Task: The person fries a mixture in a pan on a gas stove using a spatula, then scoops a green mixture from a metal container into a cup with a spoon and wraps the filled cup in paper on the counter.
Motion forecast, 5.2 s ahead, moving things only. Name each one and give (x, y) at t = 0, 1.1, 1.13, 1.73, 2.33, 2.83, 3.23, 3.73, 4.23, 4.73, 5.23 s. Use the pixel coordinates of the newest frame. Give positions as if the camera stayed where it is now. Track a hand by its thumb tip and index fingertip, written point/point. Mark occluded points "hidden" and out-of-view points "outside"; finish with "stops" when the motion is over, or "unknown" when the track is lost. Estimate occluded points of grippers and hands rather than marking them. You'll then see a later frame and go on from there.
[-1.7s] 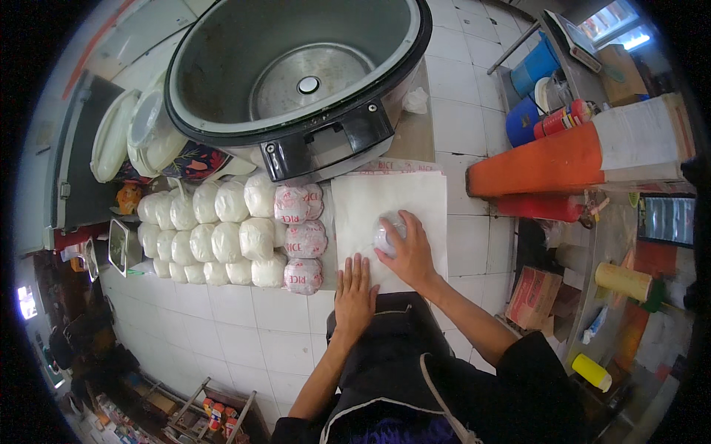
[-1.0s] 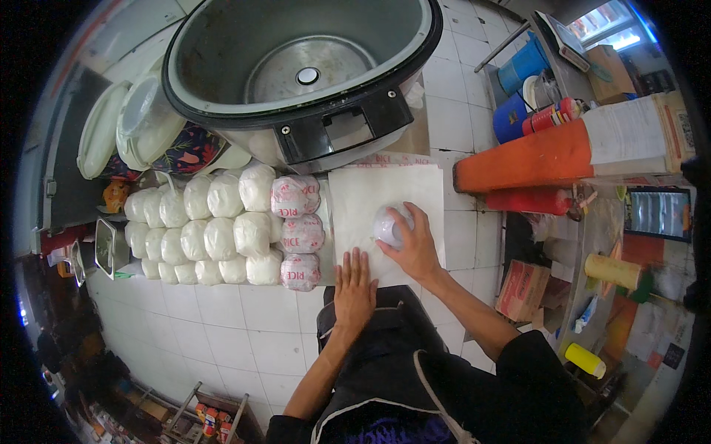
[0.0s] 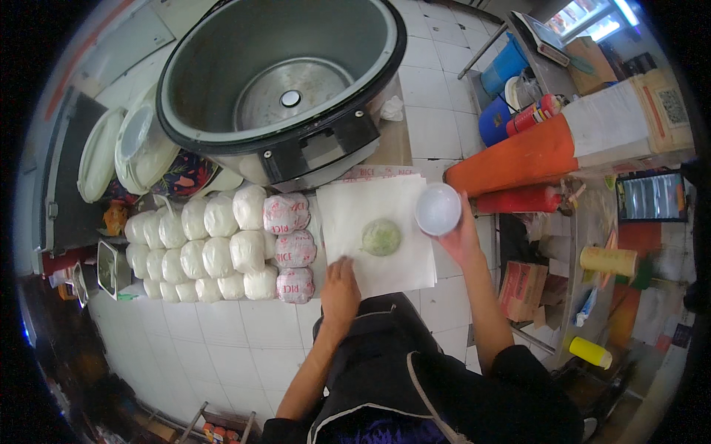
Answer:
small translucent plastic cup: (438, 210) (401, 144) stops
white wrapping paper sheet: (377, 235) (377, 235) (377, 235) (377, 235) (382, 236) (383, 234) (382, 233) (381, 235) (382, 238) (380, 249) (385, 250)
left hand: (354, 272)/(352, 255) (348, 225)/(345, 220) (348, 225)/(346, 221) (349, 231)/(348, 225) (345, 204)/(346, 193) (336, 206)/(343, 196) (334, 207)/(337, 200) (331, 206)/(332, 199) (352, 222)/(354, 210) (348, 240)/(375, 222) (369, 265)/(385, 235)
right hand: (463, 192)/(437, 191) (419, 147)/(426, 144) (424, 149)/(435, 142) (357, 206)/(351, 196) (366, 203)/(363, 197) (368, 203)/(357, 198) (368, 199)/(359, 191) (363, 210)/(360, 201) (395, 214)/(399, 210) (415, 235)/(397, 225) (411, 242)/(396, 233)

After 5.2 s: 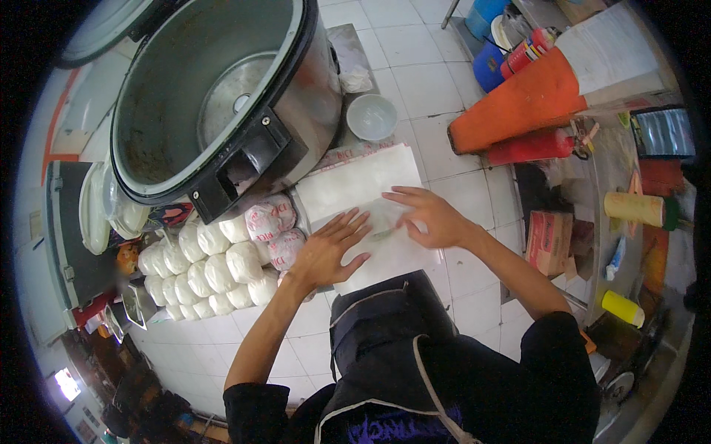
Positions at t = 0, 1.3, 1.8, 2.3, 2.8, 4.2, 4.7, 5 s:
white wrapping paper sheet: (379, 234) (379, 231) (378, 229) (371, 221) (381, 218) (369, 215) (370, 220) (367, 221)
left hand: (363, 254)/(373, 220) (375, 271)/(378, 261) (369, 243)/(366, 239) (357, 223)/(348, 223) (357, 217)/(350, 219) unknown
right hand: (403, 222)/(385, 216) (426, 260)/(424, 234) (408, 243)/(406, 234) (385, 212)/(395, 200) (423, 195)/(428, 184) (396, 210)/(390, 195) (403, 252)/(399, 217) (404, 251)/(400, 214)

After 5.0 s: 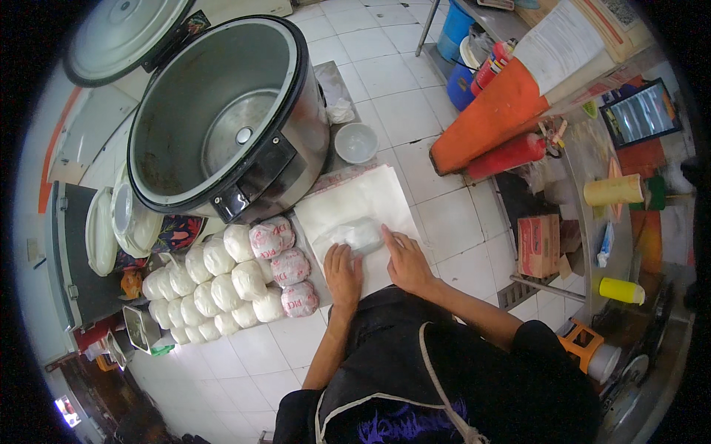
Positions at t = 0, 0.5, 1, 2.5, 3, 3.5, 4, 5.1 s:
small translucent plastic cup: (355, 143) (355, 143) (355, 143) (355, 143) (372, 143) (384, 236) (186, 366) (145, 348)
white wrapping paper sheet: (359, 236) (362, 232) (364, 234) (314, 225) (326, 229) (205, 344) (179, 319) (164, 338)
molded green rice ball: (360, 236) (362, 232) (363, 234) (314, 225) (326, 229) (209, 341) (181, 318) hidden
white plastic rice spoon: hidden hidden hidden hidden hidden (138, 331) (138, 331) (142, 315)
left hand: (355, 257)/(351, 250) (343, 236)/(345, 228) (343, 246)/(342, 241) (310, 226)/(308, 228) (320, 229)/(317, 229) (203, 352)/(209, 340) (178, 326)/(186, 326) (139, 343)/(147, 339)
right hand: (395, 261)/(388, 226) (393, 255)/(388, 224) (387, 245)/(386, 214) (366, 149)/(379, 148) (390, 139)/(397, 132) (411, 238)/(413, 215) (208, 355)/(207, 341) (151, 319)/(149, 309)

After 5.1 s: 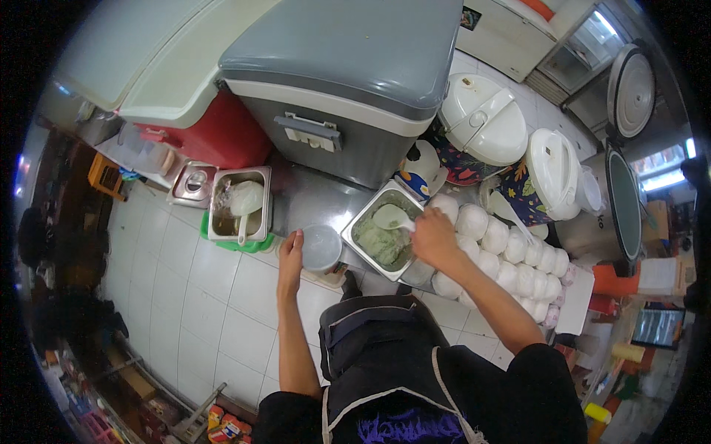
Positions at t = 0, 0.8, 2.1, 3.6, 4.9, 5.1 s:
small translucent plastic cup: (319, 249) (369, 286) (377, 283) (351, 261) (379, 248) (379, 246)
white plastic rice spoon: (394, 219) (398, 228) (399, 237) (406, 237) (439, 226) (391, 247)
left hand: (298, 233)/(302, 234) (361, 259)/(341, 234) (366, 259)/(363, 254) (328, 242)/(334, 241) (347, 224)/(377, 221) (345, 224)/(375, 220)
right hand: (416, 238)/(422, 226) (412, 237)/(418, 234) (408, 249)/(410, 241) (425, 255)/(420, 239) (465, 276)/(456, 242) (419, 282)/(413, 245)

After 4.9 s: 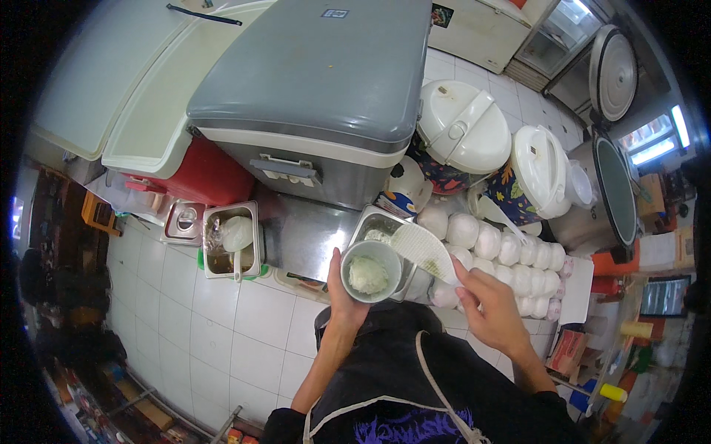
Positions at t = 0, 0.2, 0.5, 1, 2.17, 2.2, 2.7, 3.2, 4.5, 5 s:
small translucent plastic cup: (371, 272) (371, 270) (352, 284) (338, 293) (340, 301) (340, 301) (342, 299) (344, 296) (348, 273) (351, 275)
white plastic rice spoon: (425, 251) (380, 276) (373, 283) (379, 242) (371, 269) (371, 268) (374, 264) (379, 264) (366, 269) (372, 265)
square metal container of green mixture: (384, 245) (384, 245) (384, 245) (384, 245) (381, 260) (381, 259) (383, 255) (383, 254) (388, 246) (388, 246)
left hand: (336, 252)/(366, 245) (334, 252)/(364, 244) (322, 267)/(345, 256) (333, 275)/(332, 254) (337, 283)/(338, 254) (338, 283)/(339, 254) (339, 278)/(339, 253) (337, 277)/(339, 257) (311, 265)/(329, 254) (318, 262)/(342, 249)
right hand: (456, 295)/(444, 264) (412, 305)/(402, 271) (414, 301)/(399, 277) (410, 254)/(411, 249) (378, 268)/(376, 282) (379, 268)/(377, 282) (385, 268)/(384, 272) (400, 267)/(391, 271) (410, 303)/(379, 276) (417, 296)/(389, 271)

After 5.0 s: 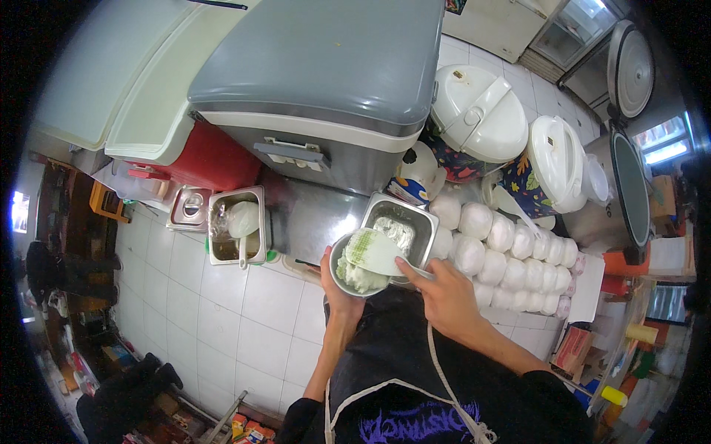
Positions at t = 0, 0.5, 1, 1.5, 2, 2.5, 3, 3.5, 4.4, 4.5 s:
small translucent plastic cup: (359, 264) (367, 249) (360, 254) (359, 251) (361, 257) (365, 257) (354, 247) (355, 260) (361, 292) (361, 292)
white plastic rice spoon: (381, 254) (378, 258) (372, 253) (368, 257) (381, 256) (380, 250) (384, 243) (366, 263) (381, 245) (380, 244)
left hand: (325, 250)/(351, 236) (331, 238)/(356, 224) (324, 244)/(343, 228) (319, 243)/(338, 227) (326, 242)/(346, 230) (329, 243)/(350, 230) (319, 238)/(336, 221) (321, 243)/(345, 236) (352, 271)/(352, 251) (352, 269)/(354, 251)
right hand: (427, 288)/(398, 261) (410, 296)/(400, 261) (408, 278)/(394, 257) (402, 284)/(389, 268) (416, 273)/(401, 259) (420, 272)/(407, 253) (413, 265)/(401, 246) (404, 285)/(387, 265) (392, 247)/(396, 251) (391, 245)/(398, 250)

